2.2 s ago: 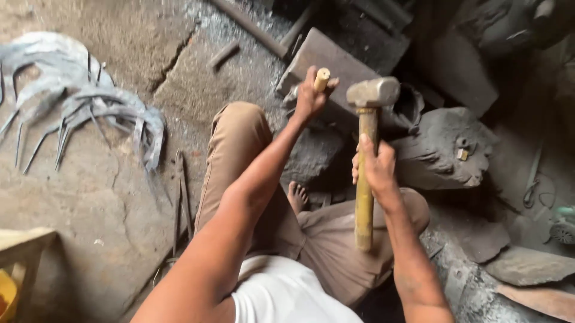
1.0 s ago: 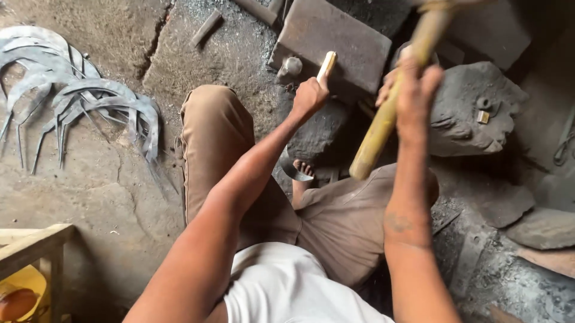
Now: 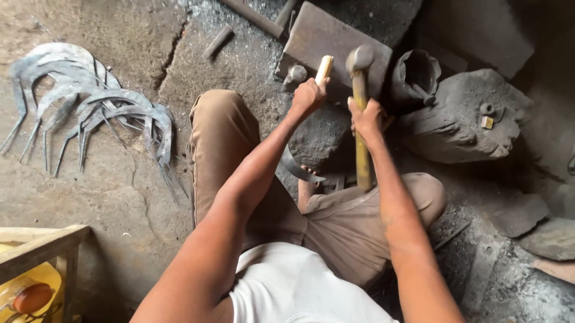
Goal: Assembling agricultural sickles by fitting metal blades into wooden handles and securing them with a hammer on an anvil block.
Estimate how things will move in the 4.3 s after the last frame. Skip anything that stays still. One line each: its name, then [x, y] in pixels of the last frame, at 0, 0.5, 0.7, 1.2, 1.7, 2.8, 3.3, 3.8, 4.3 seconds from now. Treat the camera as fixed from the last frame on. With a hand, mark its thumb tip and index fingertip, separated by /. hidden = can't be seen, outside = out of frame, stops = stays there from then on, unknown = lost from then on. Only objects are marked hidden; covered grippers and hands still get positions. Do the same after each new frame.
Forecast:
hammer with yellow wooden handle: [361, 100] [370, 105] [369, 104] [372, 110] [372, 109] [391, 78] [384, 93] [356, 82] [340, 78]
sickle with wooden handle: [308, 100] [281, 75] [283, 76] [324, 88] [337, 88] [332, 94] [332, 85] [333, 96] [328, 105]
left hand: [327, 79]/[316, 90] [280, 43]/[273, 36] [277, 54]/[269, 47] [318, 88]/[320, 75] [336, 113]/[336, 111] [337, 111]/[340, 128] [324, 102]/[318, 110] [323, 104]/[326, 125] [324, 105]/[326, 125]
right hand: [349, 97]/[355, 109] [358, 99]/[363, 110] [358, 99]/[363, 108] [362, 102]/[367, 111] [366, 102]/[366, 116] [388, 73]/[390, 90] [385, 83]/[380, 100] [361, 72]/[362, 86] [341, 64]/[345, 80]

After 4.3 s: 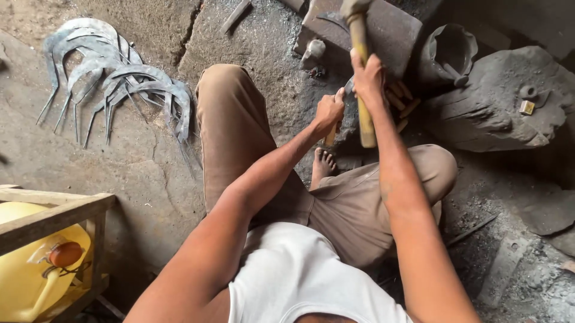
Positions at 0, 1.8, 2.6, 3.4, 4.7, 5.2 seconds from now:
hammer with yellow wooden handle: [361, 58] [398, 75] [406, 81] [390, 82] [403, 67] [405, 89]
curved steel sickle blade: hidden hidden [199, 117] [326, 27] [385, 84] [387, 55]
left hand: [342, 88]/[343, 109] [122, 124]/[110, 123] [194, 140]/[191, 137] [305, 86]/[312, 93] [362, 108]/[363, 123] [356, 103]/[358, 117]
right hand: [363, 43]/[366, 61] [380, 87]/[393, 83] [386, 89]/[401, 84] [386, 71]/[386, 75] [394, 74]/[401, 70] [400, 70]/[416, 74]

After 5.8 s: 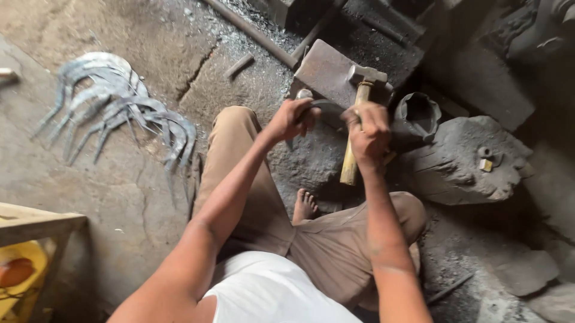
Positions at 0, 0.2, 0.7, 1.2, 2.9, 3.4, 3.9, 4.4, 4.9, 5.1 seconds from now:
hammer with yellow wooden handle: [359, 112] [359, 112] [353, 104] [382, 103] [384, 124] stops
curved steel sickle blade: [323, 106] [302, 92] [306, 100] [304, 107] [270, 123] [237, 121] [266, 132] [361, 221] [361, 212] [361, 212]
wooden sickle handle: hidden hidden hidden hidden hidden hidden [418, 250] [475, 217] [478, 205] [475, 204]
left hand: [316, 111]/[316, 106] [294, 102]/[298, 110] [301, 108]/[296, 109] [301, 115]/[296, 115] [259, 98]/[268, 117] [231, 102]/[241, 114] [259, 124]/[268, 138] [325, 215]/[315, 223] [328, 209]/[319, 221] [329, 211]/[320, 221]
right hand: [346, 109]/[351, 108] [365, 106]/[374, 108] [342, 107]/[347, 111] [362, 122]/[371, 119] [389, 262]/[393, 265] [366, 255]/[368, 260] [429, 246]/[424, 237] [522, 210]/[508, 211] [523, 196]/[510, 199] [523, 195]/[510, 198]

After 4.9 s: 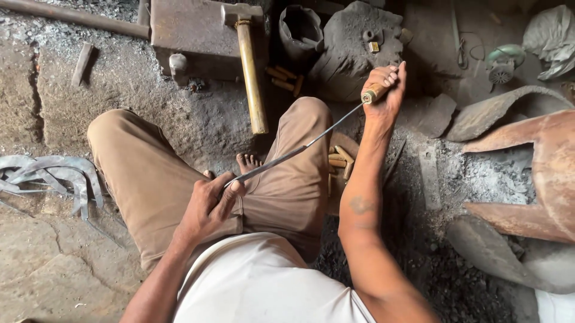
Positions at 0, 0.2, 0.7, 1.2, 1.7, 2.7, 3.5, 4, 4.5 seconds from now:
hammer with yellow wooden handle: [249, 63] [249, 63] [249, 63] [249, 63] [249, 63] [269, 62] outside [291, 95] [368, 156]
curved steel sickle blade: [272, 163] [273, 162] [283, 163] [208, 138] [174, 62] hidden hidden [191, 73] [197, 102]
wooden sickle handle: [377, 90] [374, 91] [354, 80] [289, 59] [228, 58] [212, 41] [220, 35] [230, 46] [208, 25]
left hand: [238, 180]/[240, 194] [241, 181]/[242, 193] [267, 188]/[264, 194] [209, 152]/[214, 161] [206, 47]/[186, 18] [230, 36]/[223, 47] [237, 42]/[231, 45] [245, 39]/[236, 43] [216, 13]/[224, 23]
right hand: [407, 62]/[398, 70] [405, 60]/[397, 70] [386, 29]/[377, 47] outside/[314, 29] [208, 46]/[214, 41] [251, 47]/[257, 50] [222, 40]/[229, 41] [264, 101]/[272, 100] [332, 156]/[343, 152]

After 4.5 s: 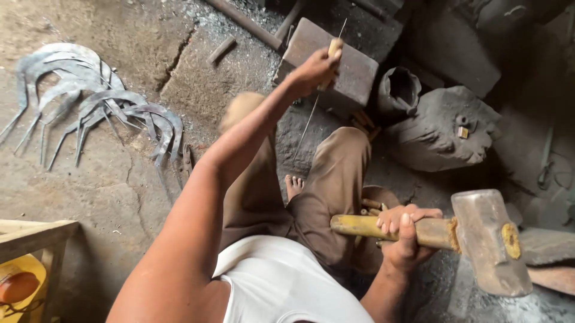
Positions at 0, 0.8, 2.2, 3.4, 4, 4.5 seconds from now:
hammer with yellow wooden handle: [436, 233] [422, 233] [415, 232] [380, 147] [409, 109] [359, 117]
curved steel sickle blade: [311, 117] [316, 136] [316, 136] [316, 136] [311, 140] hidden
wooden sickle handle: [332, 58] [319, 97] [319, 97] [319, 97] [330, 95] [331, 94]
short metal pipe: [222, 50] [233, 43] [336, 55] [144, 86] stops
left hand: [342, 53]/[341, 62] [256, 50]/[255, 46] [338, 64]/[337, 58] [283, 59]/[271, 53] [332, 99]/[320, 102] [334, 97]/[326, 95]
right hand: [403, 217]/[414, 219] [393, 221]/[405, 218] [373, 216]/[383, 213] [361, 156]/[365, 162] [409, 118]/[385, 123] [359, 106]/[353, 124]

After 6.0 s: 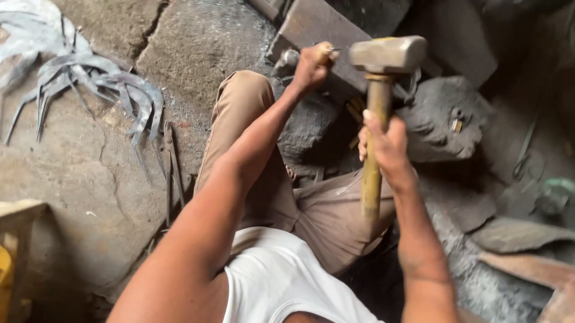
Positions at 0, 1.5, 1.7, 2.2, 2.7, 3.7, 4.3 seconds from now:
hammer with yellow wooden handle: [377, 117] [393, 52] [343, 73] [349, 78] [351, 79] stops
curved steel sickle blade: hidden [305, 99] [305, 96] [294, 102] [318, 61] [332, 21] [333, 33]
wooden sickle handle: [322, 54] [320, 49] [317, 43] [309, 41] outside hidden [229, 16]
left hand: [336, 51]/[327, 52] [312, 53]/[311, 76] [310, 51]/[312, 74] [307, 46]/[303, 63] outside [277, 4]/outside [257, 10]/[243, 5]
right hand: [364, 111]/[364, 123] [374, 45]/[385, 50] [334, 75]/[342, 77] [337, 85]/[344, 85] [339, 87]/[346, 87] [341, 87]/[347, 87] [354, 67]/[348, 83]

